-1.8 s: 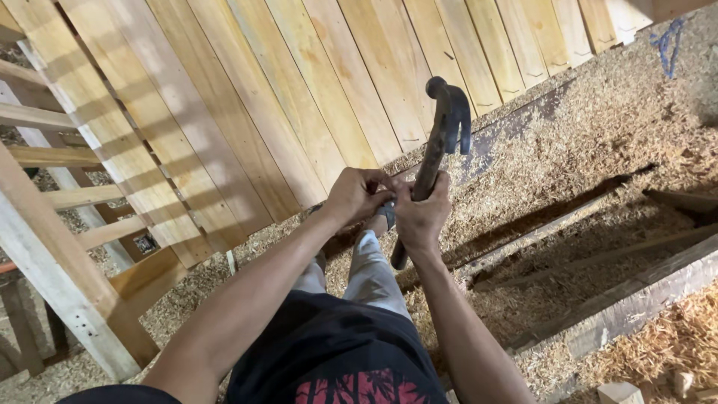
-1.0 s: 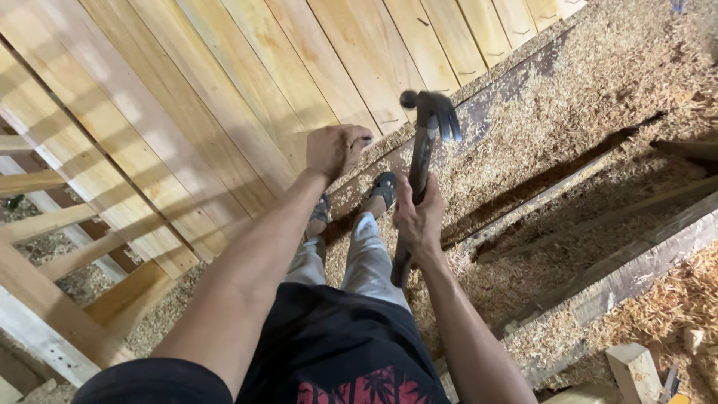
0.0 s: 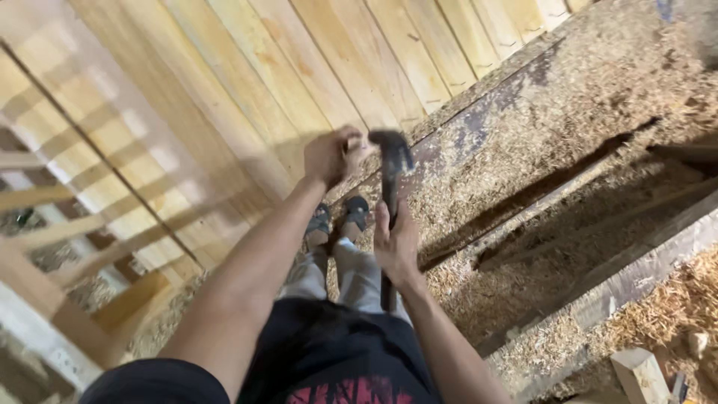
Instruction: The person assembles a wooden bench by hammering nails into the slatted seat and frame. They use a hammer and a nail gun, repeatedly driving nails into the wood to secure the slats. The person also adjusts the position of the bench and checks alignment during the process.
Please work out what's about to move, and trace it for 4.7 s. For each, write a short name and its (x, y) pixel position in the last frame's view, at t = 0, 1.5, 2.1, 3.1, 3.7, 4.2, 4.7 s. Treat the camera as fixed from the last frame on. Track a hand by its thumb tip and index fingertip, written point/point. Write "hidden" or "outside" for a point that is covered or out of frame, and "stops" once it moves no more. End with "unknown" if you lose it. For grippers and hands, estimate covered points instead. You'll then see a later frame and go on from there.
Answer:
claw hammer: (390, 200) (380, 192) (381, 217) (374, 199) (361, 186) (368, 200) (363, 234)
left hand: (359, 141)/(361, 137) (332, 183)/(339, 180) (346, 163)/(348, 167) (314, 148)/(329, 153) (310, 174)/(325, 180) (318, 177)/(320, 173) (324, 182)/(330, 180)
right hand: (381, 203)/(382, 208) (354, 205)/(368, 207) (374, 223)/(370, 231) (347, 215)/(362, 219) (332, 206)/(347, 200) (344, 212)/(354, 214) (356, 243)/(358, 247)

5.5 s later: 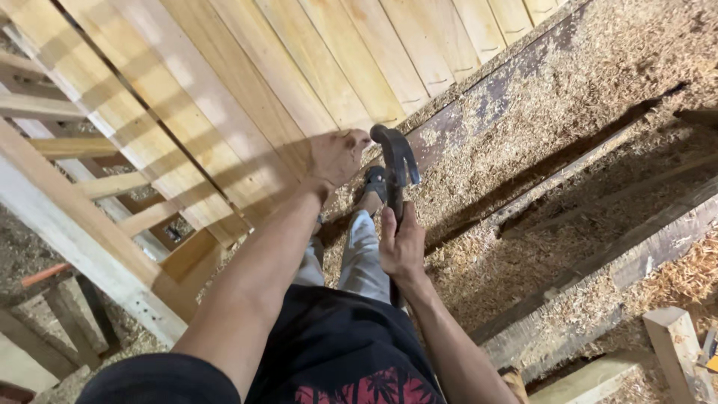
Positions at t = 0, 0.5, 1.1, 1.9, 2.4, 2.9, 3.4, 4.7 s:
claw hammer: (395, 200) (399, 145) (372, 131) (375, 130) (375, 119) (378, 96) (386, 107) (386, 211)
left hand: (364, 142)/(363, 146) (362, 133)/(384, 122) (350, 133)/(366, 155) (326, 124)/(342, 132) (332, 115)/(348, 122) (347, 129)/(342, 122) (346, 144)/(350, 131) (344, 158)/(350, 156)
right hand: (387, 208)/(388, 213) (376, 169)/(393, 155) (353, 160)/(368, 149) (344, 157)/(367, 143) (341, 147)/(368, 134) (352, 124)/(372, 115) (353, 128)/(378, 120) (381, 224)/(383, 227)

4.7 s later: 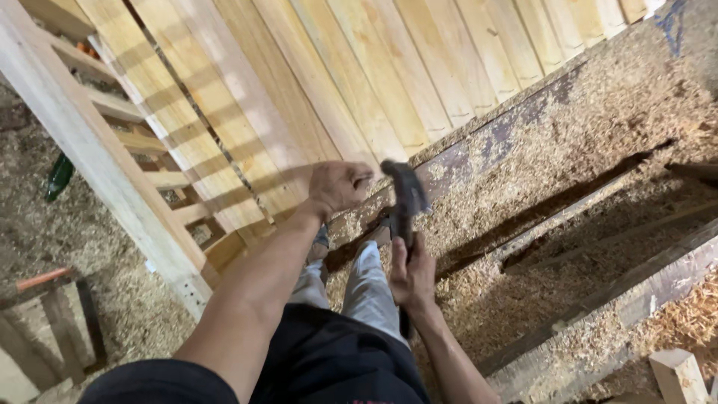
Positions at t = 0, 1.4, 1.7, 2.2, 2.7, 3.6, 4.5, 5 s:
claw hammer: (403, 230) (414, 186) (402, 154) (392, 137) (378, 159) (396, 218) (358, 173) (350, 163)
handful of nails: hidden hidden hidden (368, 159) hidden hidden hidden (327, 201)
left hand: (364, 179)/(370, 178) (360, 149)/(377, 143) (368, 147)/(375, 135) (364, 154)/(369, 144) (359, 195)/(360, 189) (343, 183)/(340, 186) (304, 185)/(324, 163) (330, 196)/(323, 184)
right hand: (398, 242)/(398, 246) (395, 204)/(405, 204) (382, 170)/(392, 161) (378, 163)/(388, 154) (362, 189)/(376, 173) (397, 227)/(396, 221) (346, 204)/(353, 189) (335, 191)/(343, 179)

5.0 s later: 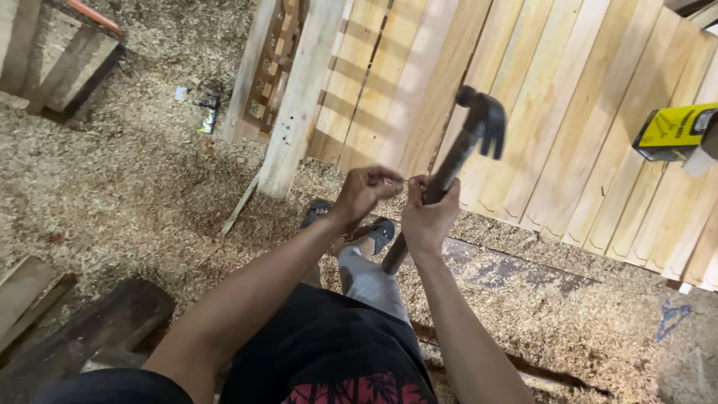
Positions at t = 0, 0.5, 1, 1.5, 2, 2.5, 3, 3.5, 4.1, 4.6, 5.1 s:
claw hammer: (444, 174) (431, 183) (430, 217) (409, 227) (417, 210) (414, 188) (425, 182) (412, 187) (393, 217) (387, 223) (402, 221)
handful of nails: (393, 183) (382, 178) hidden hidden hidden (377, 198) (384, 187) hidden hidden hidden hidden
left hand: (401, 182)/(400, 170) (386, 177)/(388, 174) (380, 172)/(379, 174) (380, 170)/(376, 178) (374, 158)/(382, 164) (365, 156)/(386, 191) (381, 187)/(386, 181) (347, 163)/(349, 159) (349, 160)/(353, 166) (347, 158)/(356, 162) (350, 158)/(362, 136)
right hand: (412, 181)/(427, 179) (402, 178)/(414, 181) (418, 220)/(414, 229) (406, 233)/(408, 240) (402, 214)/(405, 219) (382, 203)/(402, 193) (394, 192)/(408, 188) (388, 190)/(398, 196) (391, 221)/(391, 229) (387, 224)/(389, 231) (400, 217)/(397, 233)

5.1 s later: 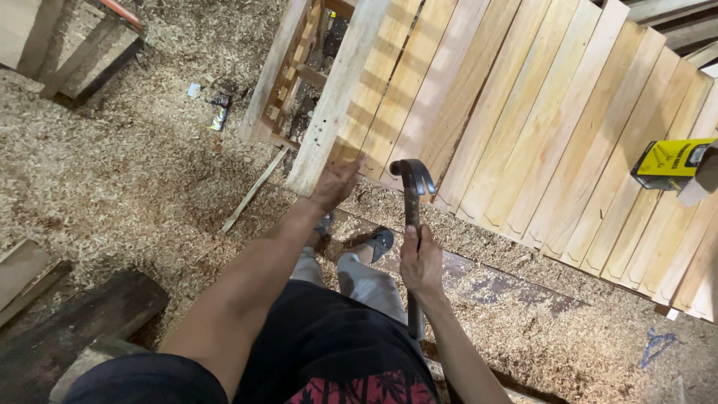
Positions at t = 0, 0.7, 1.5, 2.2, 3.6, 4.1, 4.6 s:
claw hammer: (413, 230) (433, 216) (563, 218) (558, 198) (620, 176) stops
yellow cardboard nail box: (676, 166) (676, 166) (676, 166) (676, 166) (674, 162) (644, 151) (614, 102)
left hand: (364, 166)/(378, 145) (381, 172)/(381, 156) (480, 150)/(488, 152) (600, 156)/(602, 168) (697, 142)/(676, 135) (639, 142)/(620, 143) (613, 90)/(591, 87)
right hand: (411, 226)/(406, 241) (438, 203)/(424, 213) (557, 224)/(560, 221) (562, 225)/(571, 198) (667, 185)/(662, 183) (630, 203)/(623, 202) (619, 175)/(607, 176)

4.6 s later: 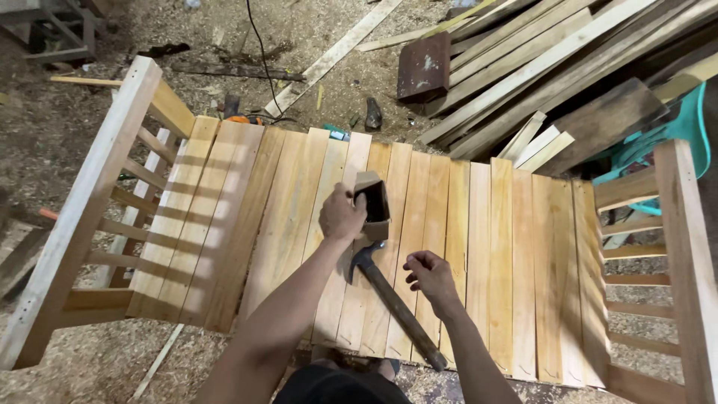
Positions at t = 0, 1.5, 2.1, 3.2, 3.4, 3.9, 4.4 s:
yellow cardboard nail box: (369, 204) (349, 195) stops
pinkish wooden slat: (222, 224) (222, 224) (222, 224) (222, 224) (218, 208) (220, 206) (211, 216)
brown wooden slat: (246, 228) (246, 228) (246, 228) (246, 228) (246, 228) (246, 208) (238, 215)
left hand: (362, 196)/(350, 197) (447, 272)/(458, 254) (476, 331)/(493, 303) (217, 257)/(201, 233) (222, 253)/(211, 236) (189, 303)/(180, 305) (192, 303)/(182, 312)
right hand: (411, 259)/(408, 261) (433, 278)/(440, 267) (508, 353)/(510, 355) (255, 284)/(261, 260) (232, 258)/(231, 233) (220, 242)/(222, 212) (222, 240)/(217, 215)

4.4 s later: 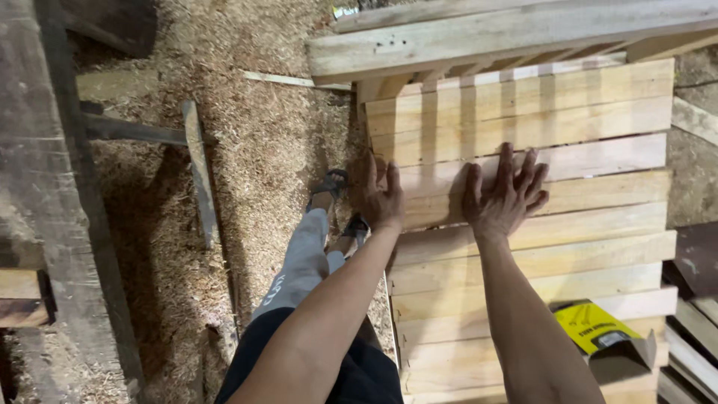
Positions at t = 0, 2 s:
right hand: (472, 168)/(504, 146) (599, 117)/(663, 98)

